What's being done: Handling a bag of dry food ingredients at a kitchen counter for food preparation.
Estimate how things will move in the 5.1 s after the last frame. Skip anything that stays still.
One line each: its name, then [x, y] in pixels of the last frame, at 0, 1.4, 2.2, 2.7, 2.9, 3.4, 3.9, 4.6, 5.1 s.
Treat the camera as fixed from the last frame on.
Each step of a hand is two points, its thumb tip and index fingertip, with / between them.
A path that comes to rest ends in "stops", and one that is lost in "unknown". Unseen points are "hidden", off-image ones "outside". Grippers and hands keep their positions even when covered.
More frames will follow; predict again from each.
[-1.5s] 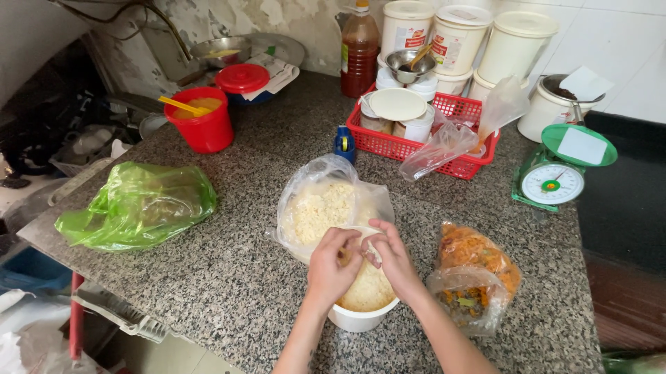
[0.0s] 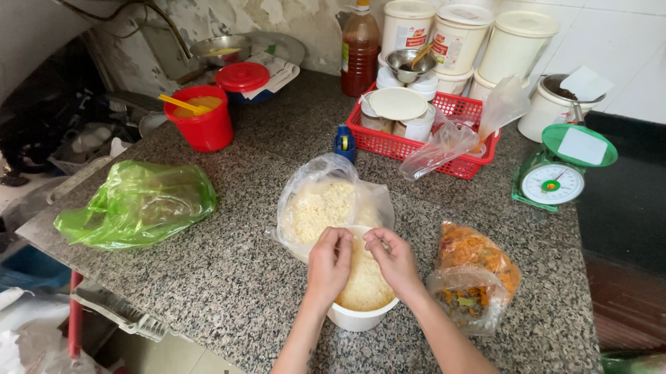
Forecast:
left hand: [349, 237]/[352, 243] [361, 248]/[362, 239] [351, 239]/[355, 240] [344, 236]/[350, 243] [354, 241]/[355, 241] [354, 243]/[352, 233] [344, 239]/[346, 235] [357, 245]/[357, 241] [340, 234]/[345, 235]
right hand: [369, 237]/[364, 237] [376, 241]/[371, 221] [358, 244]/[355, 244] [365, 238]/[360, 238] [362, 239]/[356, 242] [365, 237]/[358, 241] [375, 230]/[367, 229] [364, 243]/[358, 232] [377, 231]/[373, 228]

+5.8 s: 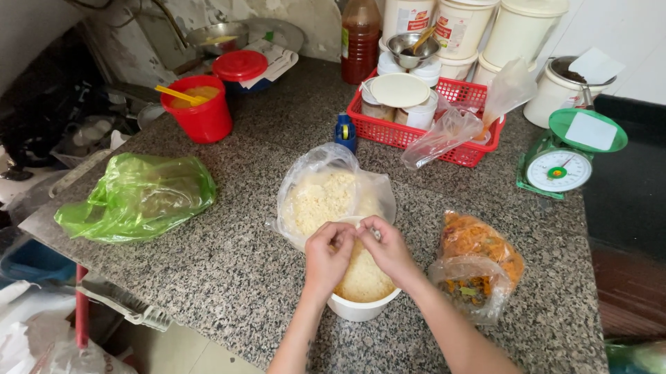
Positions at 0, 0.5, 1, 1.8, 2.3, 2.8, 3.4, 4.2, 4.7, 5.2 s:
small clump of pale shredded food: [362, 230] [371, 229] [363, 234] [369, 233] [389, 228] [370, 234] [375, 236] [370, 233] [375, 233] [363, 232]
left hand: [352, 236]/[355, 234] [332, 224]/[341, 228] [348, 229]/[353, 233] [348, 230]/[352, 235] [331, 225]/[338, 229] [351, 232]/[353, 236] [360, 238]/[352, 226] [354, 234]/[356, 232] [351, 231]/[353, 234] [362, 232]/[353, 226]
right hand: [357, 228]/[355, 231] [371, 224]/[368, 228] [354, 236]/[351, 227] [359, 224]/[356, 221] [383, 216]/[375, 218] [360, 229]/[357, 227] [383, 214]/[366, 224] [358, 230]/[356, 227] [366, 226]/[362, 227] [367, 222]/[359, 226]

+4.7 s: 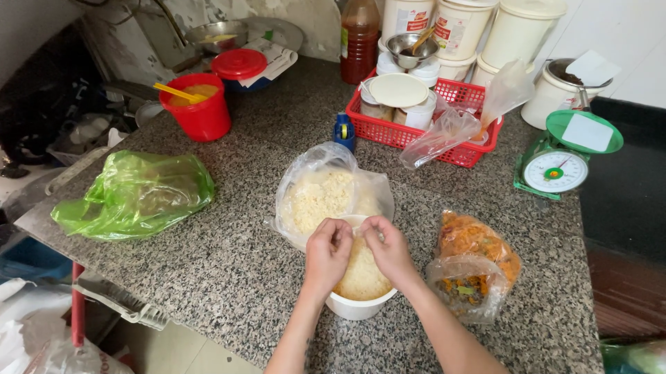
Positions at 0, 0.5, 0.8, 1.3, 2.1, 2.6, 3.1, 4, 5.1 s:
small clump of pale shredded food: [374, 234] [361, 233] [376, 238] [365, 242] [370, 232] [369, 233] [369, 237] [360, 234] [368, 241]
left hand: [350, 231]/[352, 234] [360, 232]/[352, 226] [346, 228]/[350, 228] [361, 244]/[362, 236] [347, 228]/[350, 230] [350, 230]/[351, 232] [354, 232]/[355, 233] [355, 234]/[353, 228] [362, 239]/[362, 238]
right hand: [365, 226]/[360, 227] [365, 222]/[358, 226] [381, 213]/[365, 215] [367, 228]/[362, 209] [365, 225]/[359, 224] [360, 227]/[356, 226] [358, 232]/[354, 232] [363, 229]/[354, 232] [367, 226]/[366, 209]

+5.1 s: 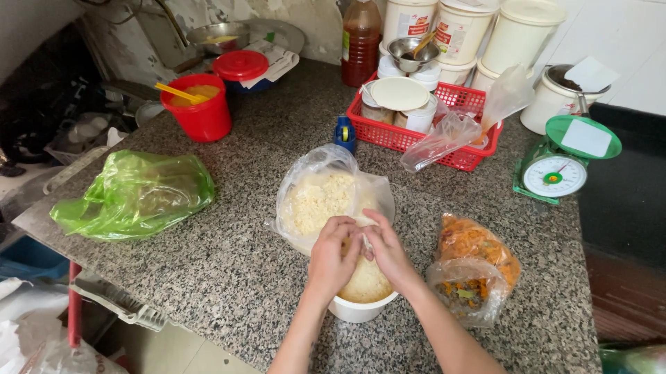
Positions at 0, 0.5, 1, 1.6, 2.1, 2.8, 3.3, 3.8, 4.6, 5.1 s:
small clump of pale shredded food: [366, 242] [366, 232] [367, 230] [364, 230] [354, 232] [355, 231] [361, 232] stops
left hand: [360, 240]/[360, 239] [346, 229]/[350, 229] [339, 227]/[346, 226] [334, 223]/[340, 227] [349, 234]/[350, 235] [350, 234]/[352, 236] [358, 238]/[356, 230] [348, 233]/[353, 230] [350, 235]/[350, 235] [356, 239]/[355, 229]
right hand: [366, 228]/[365, 210] [371, 229]/[365, 214] [373, 229]/[360, 218] [361, 227]/[356, 226] [354, 233]/[351, 231] [360, 230]/[354, 229] [366, 228]/[361, 230] [357, 232]/[358, 225] [358, 231]/[353, 233] [364, 228]/[356, 228]

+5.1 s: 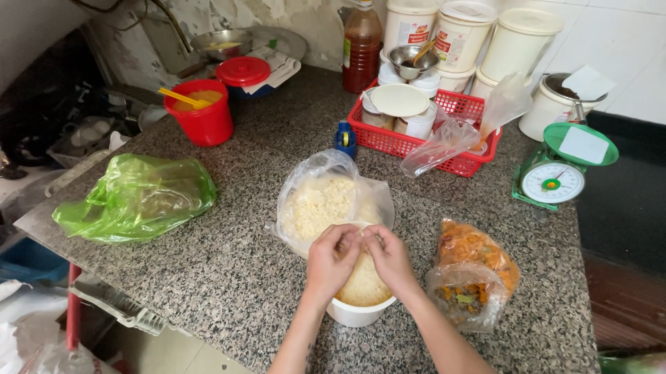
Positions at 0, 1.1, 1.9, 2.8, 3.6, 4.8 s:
left hand: [360, 243]/[359, 233] [360, 242]/[361, 239] [349, 235]/[353, 234] [342, 231]/[347, 235] [360, 246]/[360, 240] [356, 234]/[355, 234]
right hand: [367, 232]/[360, 232] [367, 236]/[358, 221] [369, 232]/[358, 228] [370, 233]/[365, 233] [372, 229]/[370, 210] [363, 234]/[359, 232]

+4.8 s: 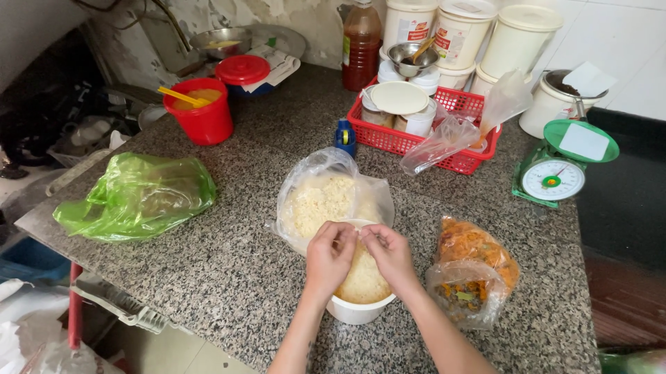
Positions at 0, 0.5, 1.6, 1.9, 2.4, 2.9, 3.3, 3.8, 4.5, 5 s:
small clump of pale shredded food: [359, 234] [382, 234] [382, 234] [370, 241] [370, 248] [368, 234] [361, 236] stops
left hand: [357, 234]/[355, 234] [335, 225]/[342, 229] [345, 232]/[349, 234] [361, 241]/[357, 230] [364, 246]/[365, 237] [345, 230]/[350, 230] [356, 239]/[359, 235] [359, 239]/[357, 235] [354, 238]/[356, 236] [349, 233]/[353, 235]
right hand: [363, 234]/[359, 232] [374, 227]/[370, 227] [377, 224]/[369, 226] [375, 223]/[358, 231] [382, 219]/[368, 211] [369, 237]/[366, 218] [363, 237]/[360, 218] [372, 233]/[370, 213] [362, 236]/[357, 235] [364, 236]/[358, 236]

